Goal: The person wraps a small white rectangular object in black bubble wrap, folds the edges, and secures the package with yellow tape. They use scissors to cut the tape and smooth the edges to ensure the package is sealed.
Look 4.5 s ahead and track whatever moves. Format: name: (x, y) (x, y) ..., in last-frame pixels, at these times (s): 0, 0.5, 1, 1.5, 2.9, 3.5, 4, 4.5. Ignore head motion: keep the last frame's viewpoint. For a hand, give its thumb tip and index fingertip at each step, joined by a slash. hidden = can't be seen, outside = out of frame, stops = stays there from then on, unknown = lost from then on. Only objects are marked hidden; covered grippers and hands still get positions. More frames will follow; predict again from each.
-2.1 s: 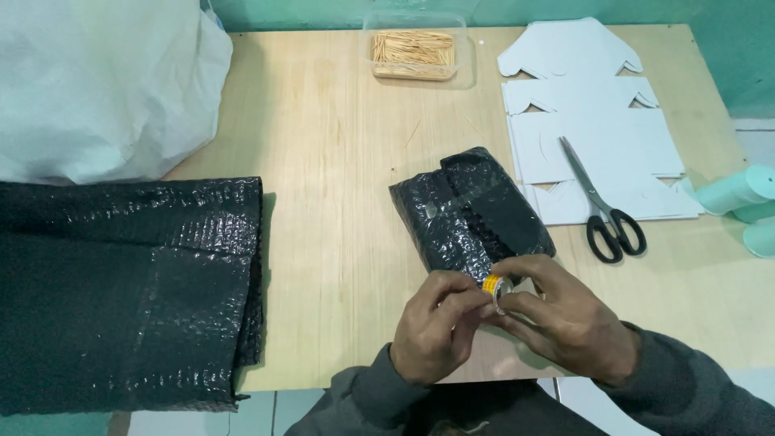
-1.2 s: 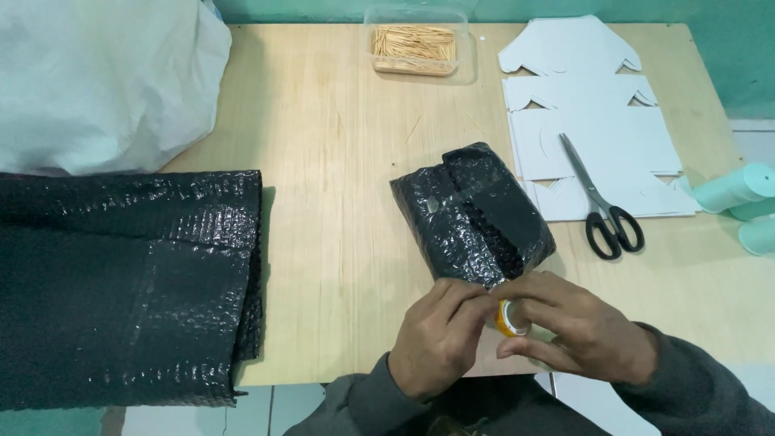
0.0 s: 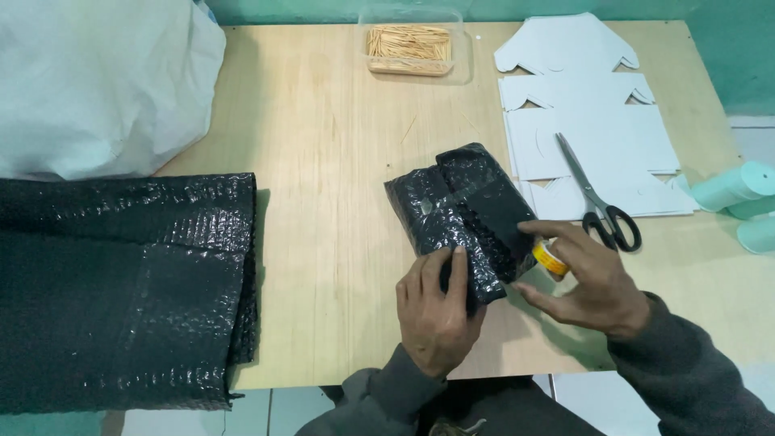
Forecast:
black bubble-wrapped package: (464, 222) (455, 220) (457, 222) (457, 225) (454, 225) (452, 221) stops
small yellow tape roll: (550, 258) (487, 286) (502, 285) (482, 270) (494, 237) (483, 249) (486, 255) (506, 254)
left hand: (484, 286)/(459, 251) (436, 261)/(444, 248) (457, 272)/(465, 257) (458, 292)/(449, 257) (458, 269)/(453, 246) (476, 254)/(479, 228) (472, 249)/(472, 246) (491, 263)/(484, 248)
right hand: (515, 293)/(535, 260) (465, 292)/(472, 274) (476, 305)/(486, 278) (467, 315)/(464, 266) (472, 268)/(484, 251) (475, 278)/(476, 261) (468, 284)/(480, 266) (502, 279)/(495, 270)

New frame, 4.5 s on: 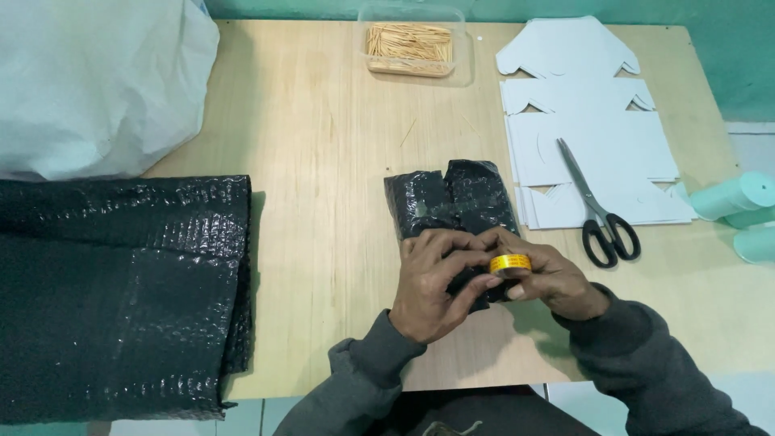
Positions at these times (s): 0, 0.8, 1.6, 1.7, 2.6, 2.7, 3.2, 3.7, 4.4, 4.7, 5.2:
small yellow tape roll: (510, 265) (498, 253) (490, 266) (487, 270) (521, 296) (528, 308) (518, 299) (517, 321) (492, 252) (494, 255) (488, 256)
left hand: (496, 276)/(489, 259) (489, 273)/(486, 261) (451, 261)/(455, 258) (469, 276)/(453, 254) (470, 308)/(442, 275) (477, 315)/(453, 286) (451, 296)/(447, 281) (465, 293)/(471, 280) (473, 325)/(466, 282) (469, 256)/(472, 207) (439, 259)/(438, 225)
right hand: (506, 291)/(498, 281) (513, 237)/(496, 262) (489, 269)/(481, 279) (487, 274)/(478, 283) (485, 308)/(488, 302) (488, 315)/(503, 316) (489, 312)/(503, 297) (481, 310)/(496, 315) (459, 264)/(479, 253) (472, 263)/(479, 253) (468, 264)/(473, 256)

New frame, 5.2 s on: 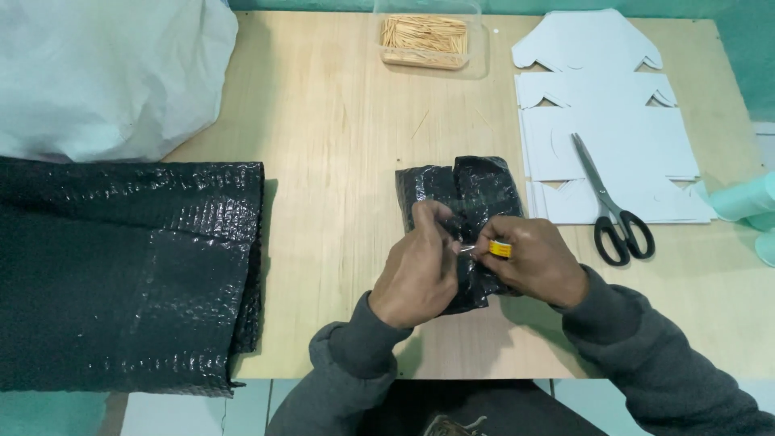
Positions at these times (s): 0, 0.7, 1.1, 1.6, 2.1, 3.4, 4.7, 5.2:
small yellow tape roll: (499, 248) (512, 248) (516, 246) (499, 242) (490, 243) (502, 231) (521, 258) (517, 259)
left hand: (448, 248)/(449, 215) (466, 298)/(462, 227) (468, 271)/(462, 250) (480, 265)/(450, 233) (451, 250)/(415, 210) (452, 254)/(450, 253) (455, 255)/(452, 263) (473, 281)/(486, 256)
right hand: (478, 255)/(483, 248) (488, 271)/(490, 256) (491, 261)/(489, 253) (473, 249)/(485, 245) (469, 252)/(475, 243) (476, 234)/(476, 231) (537, 261)/(526, 245) (525, 262)/(528, 250)

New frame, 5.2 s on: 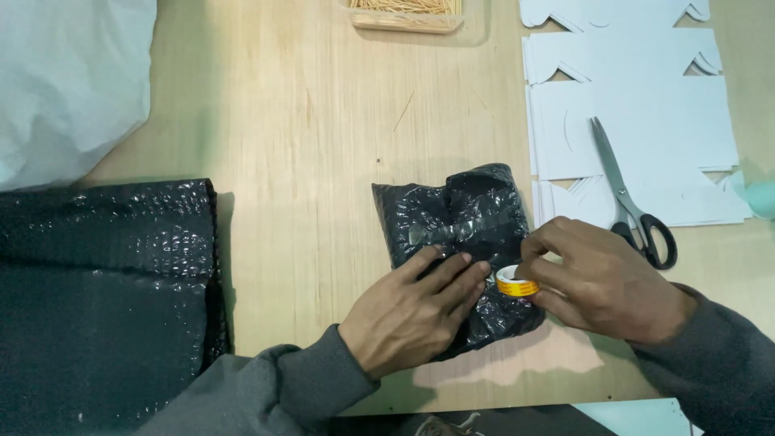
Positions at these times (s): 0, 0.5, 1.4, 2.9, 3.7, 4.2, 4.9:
small yellow tape roll: (517, 281) (521, 276) (512, 288) (531, 256) (517, 266) (522, 253) (485, 255)
black-handled scissors: (627, 203) (627, 203) (627, 203) (627, 203) (627, 203) (625, 199) (652, 264)
left hand: (466, 315)/(481, 282) (459, 349)/(461, 327) (442, 301)/(456, 271) (474, 305)/(504, 254) (477, 319)/(491, 275) (515, 263)/(508, 257) (484, 265)/(479, 255)
right hand: (526, 284)/(531, 275) (492, 355)/(507, 314) (478, 334)/(474, 315) (542, 264)/(531, 245) (545, 272)/(542, 230) (629, 235)/(634, 222) (702, 361)/(615, 306)

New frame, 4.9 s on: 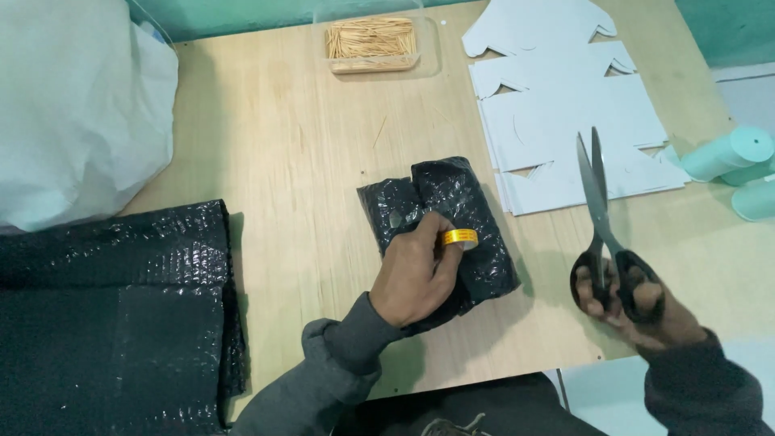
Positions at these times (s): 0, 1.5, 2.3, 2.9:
small yellow tape roll: (459, 239) (462, 239) (333, 265) (333, 270)
black-handled scissors: (604, 230) (504, 319) (591, 203) (584, 205)
left hand: (457, 245)/(452, 238) (463, 248)/(458, 233) (327, 260)/(321, 244) (465, 334)/(430, 258)
right hand: (656, 302)/(587, 277) (549, 342)/(503, 380) (607, 243)/(624, 214) (469, 315)/(468, 244)

